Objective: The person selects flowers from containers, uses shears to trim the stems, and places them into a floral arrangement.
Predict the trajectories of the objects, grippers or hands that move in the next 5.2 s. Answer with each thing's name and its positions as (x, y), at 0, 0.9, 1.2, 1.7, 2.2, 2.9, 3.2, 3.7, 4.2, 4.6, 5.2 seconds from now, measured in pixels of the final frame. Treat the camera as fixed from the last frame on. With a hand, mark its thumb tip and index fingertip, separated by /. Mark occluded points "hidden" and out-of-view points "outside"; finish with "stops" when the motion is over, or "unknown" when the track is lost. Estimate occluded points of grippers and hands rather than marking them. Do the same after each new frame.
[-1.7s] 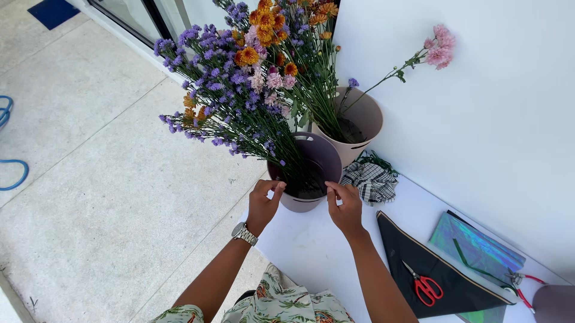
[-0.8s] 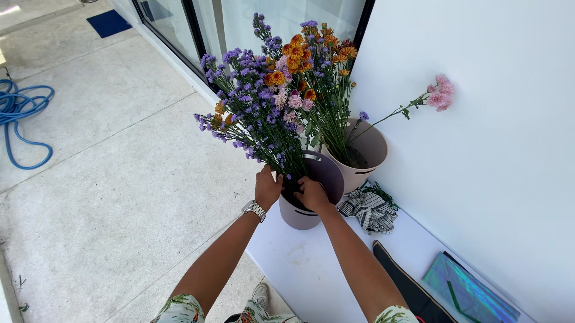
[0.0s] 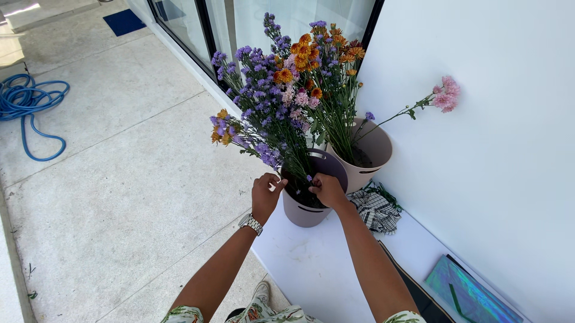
purple aster sprig: (261, 151) (260, 143) (247, 142) (218, 174) (214, 187) (195, 163) (201, 175) (216, 198) (216, 204) (220, 200) (236, 224)
left hand: (285, 178)/(274, 182) (298, 173)/(294, 184) (296, 173)/(296, 167) (299, 182)/(288, 169) (300, 182)/(297, 171) (286, 179)/(287, 177) (299, 216)/(293, 213) (298, 191)/(296, 184) (291, 186)/(292, 185) (294, 190)/(295, 189) (296, 208)/(298, 206)
right hand: (311, 187)/(314, 185) (307, 196)/(306, 191) (304, 195)/(306, 196) (300, 198)/(300, 194) (302, 192)/(302, 186) (306, 187)/(301, 182) (309, 184)/(304, 180) (306, 185)/(304, 179) (295, 204)/(300, 178) (303, 195)/(302, 179) (327, 214)/(330, 197)

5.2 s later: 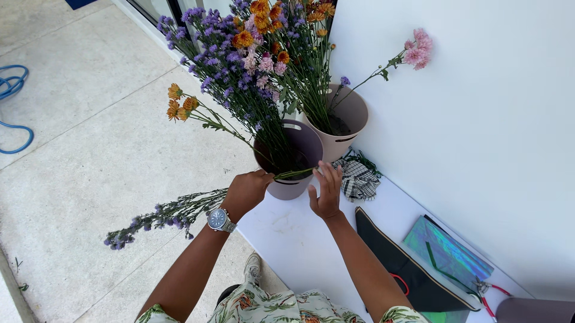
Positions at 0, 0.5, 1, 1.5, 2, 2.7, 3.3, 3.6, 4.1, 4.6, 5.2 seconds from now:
purple aster sprig: (202, 204) (212, 208) (211, 201) (211, 196) (188, 188) (205, 195) (228, 217) (230, 203) (225, 208) (297, 239) (368, 259)
black and white checked cloth: (358, 179) (358, 179) (356, 179) (282, 200) (300, 198) (313, 194) (324, 210) (318, 216) (354, 251) (339, 254) (339, 254)
left hand: (268, 183)/(272, 180) (266, 198)/(272, 195) (262, 197)/(269, 193) (262, 202)/(264, 199) (259, 199)/(262, 201) (267, 204)/(275, 206) (285, 219)/(293, 218) (283, 211)/(292, 210) (272, 218)/(277, 219) (344, 256)/(353, 254) (413, 279)/(419, 277)
right hand: (302, 186)/(304, 168) (338, 182)/(355, 167) (359, 190)/(382, 181) (284, 219)/(288, 194) (318, 206)/(306, 171) (336, 207)/(319, 176) (344, 227)/(324, 197) (336, 228)/(320, 204) (333, 231)/(332, 237) (422, 283)/(421, 275) (475, 305)/(476, 301)

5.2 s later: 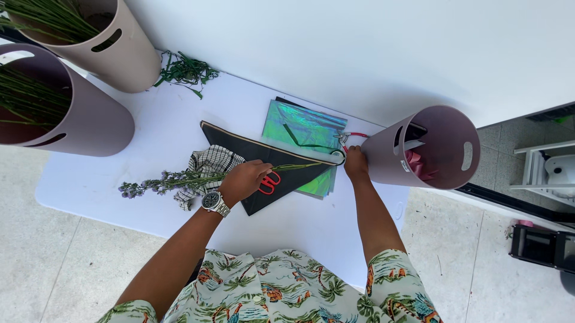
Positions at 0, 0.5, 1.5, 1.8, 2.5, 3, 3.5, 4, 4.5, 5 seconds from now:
purple aster sprig: (214, 177) (184, 195) (46, 202) (47, 207) (53, 218) (57, 216) (59, 214) (55, 214) (53, 217) (48, 220)
red-handled pruning shears: (349, 140) (313, 158) (137, 150) (136, 150) (145, 156) stops
left hand: (265, 173)/(272, 167) (230, 177)/(236, 168) (61, 190)/(72, 185) (63, 194)/(73, 189) (70, 202)/(80, 197) (74, 199)/(84, 194) (74, 198)/(83, 193) (71, 197)/(81, 190) (70, 199)/(80, 191) (68, 201)/(77, 195)
right hand: (351, 158)/(351, 154) (313, 172)/(315, 174) (129, 171)/(130, 144) (130, 170)/(132, 140) (141, 174)/(140, 146) (141, 175)/(143, 149) (139, 175)/(141, 149) (142, 173)/(143, 147) (141, 173)/(141, 146) (145, 174)/(145, 149)

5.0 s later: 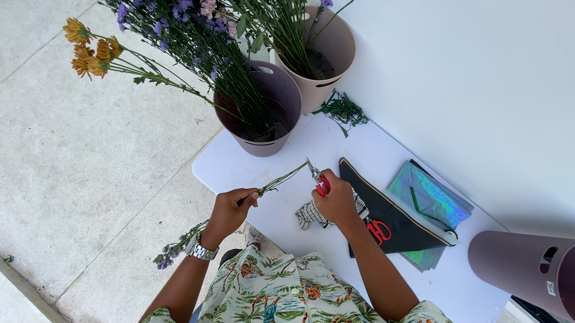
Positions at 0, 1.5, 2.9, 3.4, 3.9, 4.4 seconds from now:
purple aster sprig: (235, 203) (214, 224) (214, 210) (209, 204) (216, 207) (231, 200)
black and white checked cloth: (319, 211) (319, 211) (291, 190) (318, 170) (322, 169) (322, 169)
red-handled pruning shears: (320, 179) (317, 176) (307, 198) (319, 184) (295, 182) (307, 181)
left hand: (254, 193)/(261, 191) (248, 198)/(253, 195) (266, 191)/(272, 192) (247, 182)/(251, 183) (255, 180)/(256, 179) (270, 175)/(272, 176)
right hand: (313, 194)/(319, 173) (315, 186)/(325, 172) (306, 199)/(296, 185) (313, 183)/(320, 167) (296, 191)/(306, 169) (309, 194)/(319, 176)

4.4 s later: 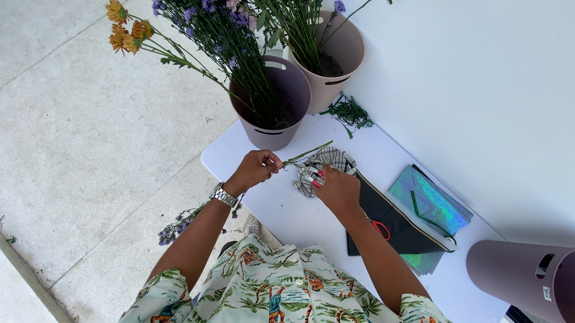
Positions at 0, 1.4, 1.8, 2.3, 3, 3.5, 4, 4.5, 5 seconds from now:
purple aster sprig: (238, 186) (237, 186) (236, 185) (235, 177) (241, 182) (329, 213) (376, 221) (370, 220) (376, 213)
red-handled pruning shears: (312, 174) (313, 185) (312, 187) (312, 187) (296, 175) stops
left hand: (278, 165)/(280, 166) (285, 164)/(285, 164) (287, 164)/(288, 164) (286, 167)/(283, 164) (283, 186)/(281, 184) (357, 262)/(355, 260) (351, 268)/(351, 270) (360, 241)/(358, 237) (366, 234)/(358, 225)
right hand: (313, 187)/(324, 171) (310, 195)/(325, 179) (311, 195)/(324, 188) (310, 192)/(324, 178) (341, 188)/(343, 182) (418, 250)/(416, 241) (372, 242)/(367, 234) (372, 225)/(370, 222) (369, 242)/(386, 229)

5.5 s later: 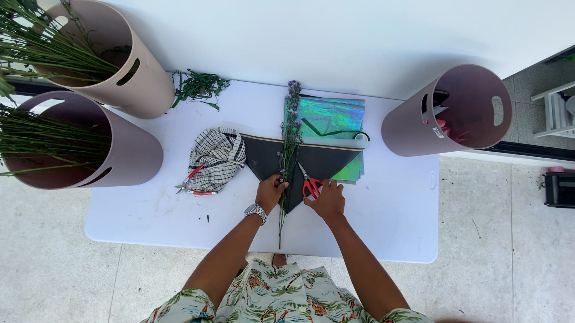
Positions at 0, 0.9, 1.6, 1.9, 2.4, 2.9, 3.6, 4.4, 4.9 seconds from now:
purple aster sprig: (287, 161) (274, 153) stops
orange chrysanthemum stem: (36, 170) (36, 170) (36, 170) (36, 170) (36, 170) outside outside outside outside
red-handled scissors: (310, 184) (359, 200) hidden hidden hidden hidden hidden hidden hidden
left hand: (287, 182)/(280, 175) (257, 235)/(256, 231) (126, 223)/(131, 213) (30, 185)/(26, 174) (63, 152)/(58, 155) (43, 161)/(47, 160) (30, 167)/(31, 164) (17, 187)/(21, 176) outside
right hand: (301, 199)/(324, 184) (344, 201)/(366, 206) (145, 228)/(145, 228) (36, 181)/(29, 179) (72, 155)/(68, 155) (69, 159)/(66, 157) (47, 166)/(49, 164) (46, 166)/(47, 163) (36, 174)/(39, 174)

